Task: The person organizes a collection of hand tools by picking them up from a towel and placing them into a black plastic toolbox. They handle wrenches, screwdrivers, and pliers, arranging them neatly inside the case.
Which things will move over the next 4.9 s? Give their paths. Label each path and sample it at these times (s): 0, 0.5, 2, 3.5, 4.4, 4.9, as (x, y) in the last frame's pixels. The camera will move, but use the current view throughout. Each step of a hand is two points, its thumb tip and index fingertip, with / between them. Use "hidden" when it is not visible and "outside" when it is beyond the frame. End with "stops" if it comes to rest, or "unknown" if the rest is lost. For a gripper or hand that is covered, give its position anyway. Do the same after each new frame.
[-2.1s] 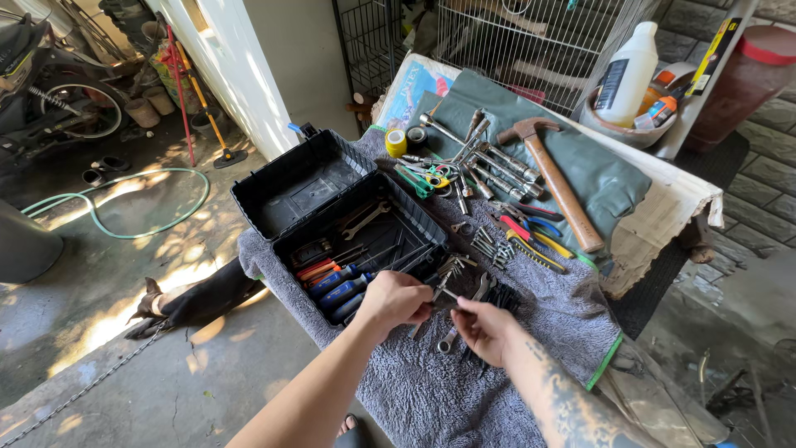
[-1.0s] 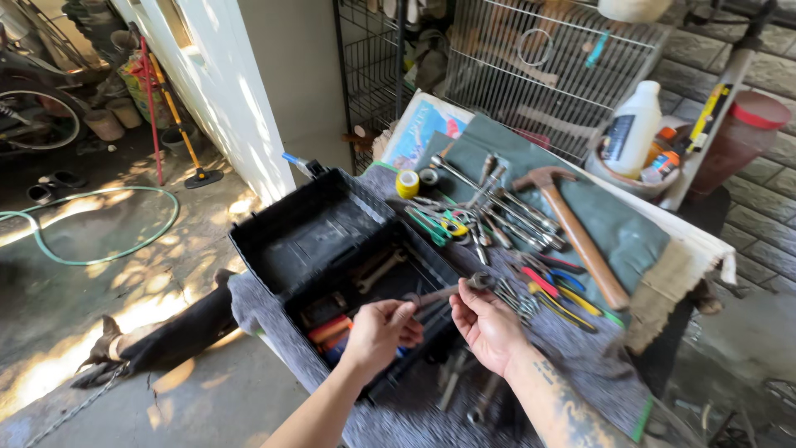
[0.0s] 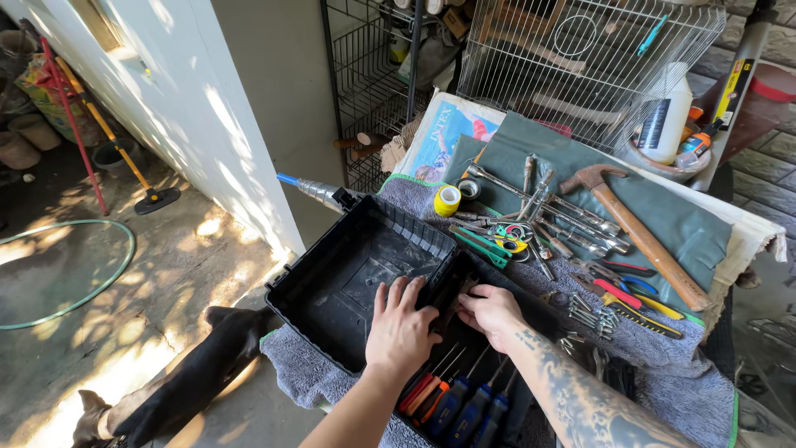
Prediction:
slim dark steel wrench: (569, 434) (569, 434) (569, 434) (569, 434) (596, 420) (597, 412)
left hand: (438, 340)/(436, 314) (438, 344)/(433, 325) (578, 370)/(580, 358) (562, 416)/(562, 413) outside/(607, 443) outside/(606, 437)
right hand: (461, 294)/(461, 291) (459, 296)/(463, 294) (698, 348)/(655, 347) (607, 427)/(598, 422) (633, 394)/(617, 387) (623, 392)/(606, 367)

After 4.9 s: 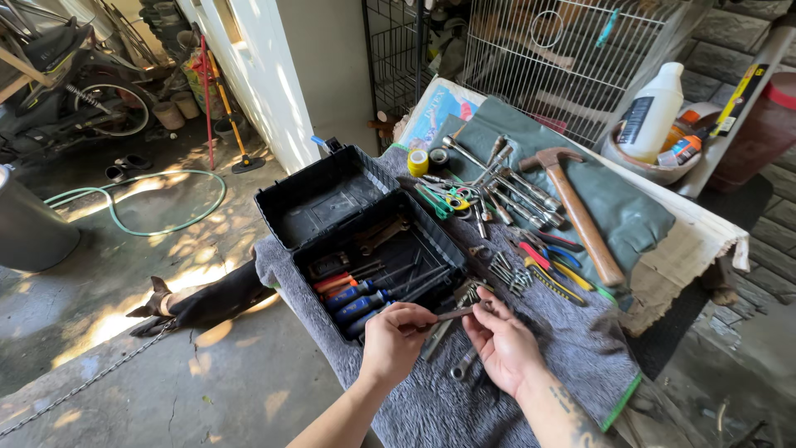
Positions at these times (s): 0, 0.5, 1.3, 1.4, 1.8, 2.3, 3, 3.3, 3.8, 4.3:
slim dark steel wrench: (451, 315) (388, 235) (391, 243) (385, 239) (371, 236) (372, 224) (383, 232) stops
large silver combination wrench: (473, 352) (473, 352) (473, 352) (473, 352) (473, 352) (473, 352) (473, 352) (473, 352) (494, 339) (491, 333)
left hand: (431, 331)/(434, 317) (377, 263)/(377, 239) (342, 242)/(355, 198) (339, 234)/(351, 194) (335, 229)/(348, 197) (347, 220)/(352, 196) (424, 201)/(440, 199) (447, 245)/(460, 241) (479, 355)/(479, 339) (461, 372)/(461, 353)
right hand: (482, 307)/(479, 290) (421, 233)/(421, 226) (405, 243)/(412, 242) (399, 239)/(405, 237) (389, 224)/(395, 225) (400, 215)/(403, 217) (565, 212)/(523, 209) (593, 245)/(548, 246) (577, 286)/(540, 288) (557, 332)/(532, 336)

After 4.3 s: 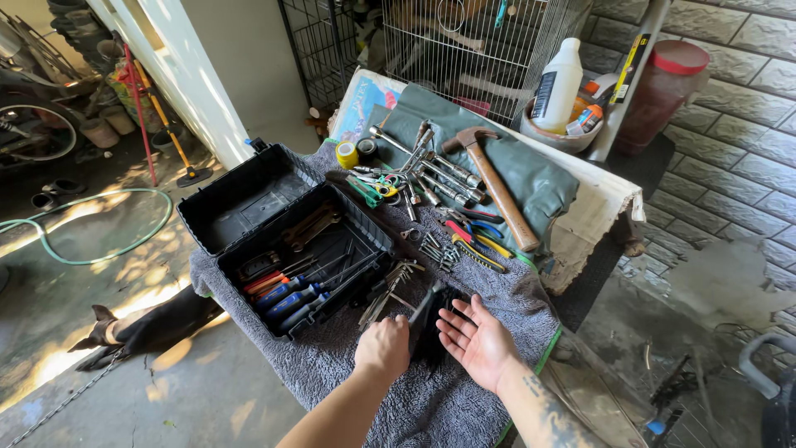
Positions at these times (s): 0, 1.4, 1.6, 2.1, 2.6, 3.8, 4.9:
large silver combination wrench: (422, 309) (390, 267) (372, 267) (314, 249) (315, 255) (297, 226) (299, 228)
left hand: (398, 349)/(397, 332) (356, 301)/(360, 294) (344, 303)/(344, 290) (284, 297)/(281, 279) (214, 275)/(214, 256) (252, 239)/(255, 219) (273, 227)/(264, 210)
right hand: (476, 297)/(457, 305) (410, 244)/(401, 241) (393, 241)/(387, 236) (341, 234)/(341, 222) (337, 243)/(337, 244) (307, 218)/(310, 225) (310, 220)/(316, 224)

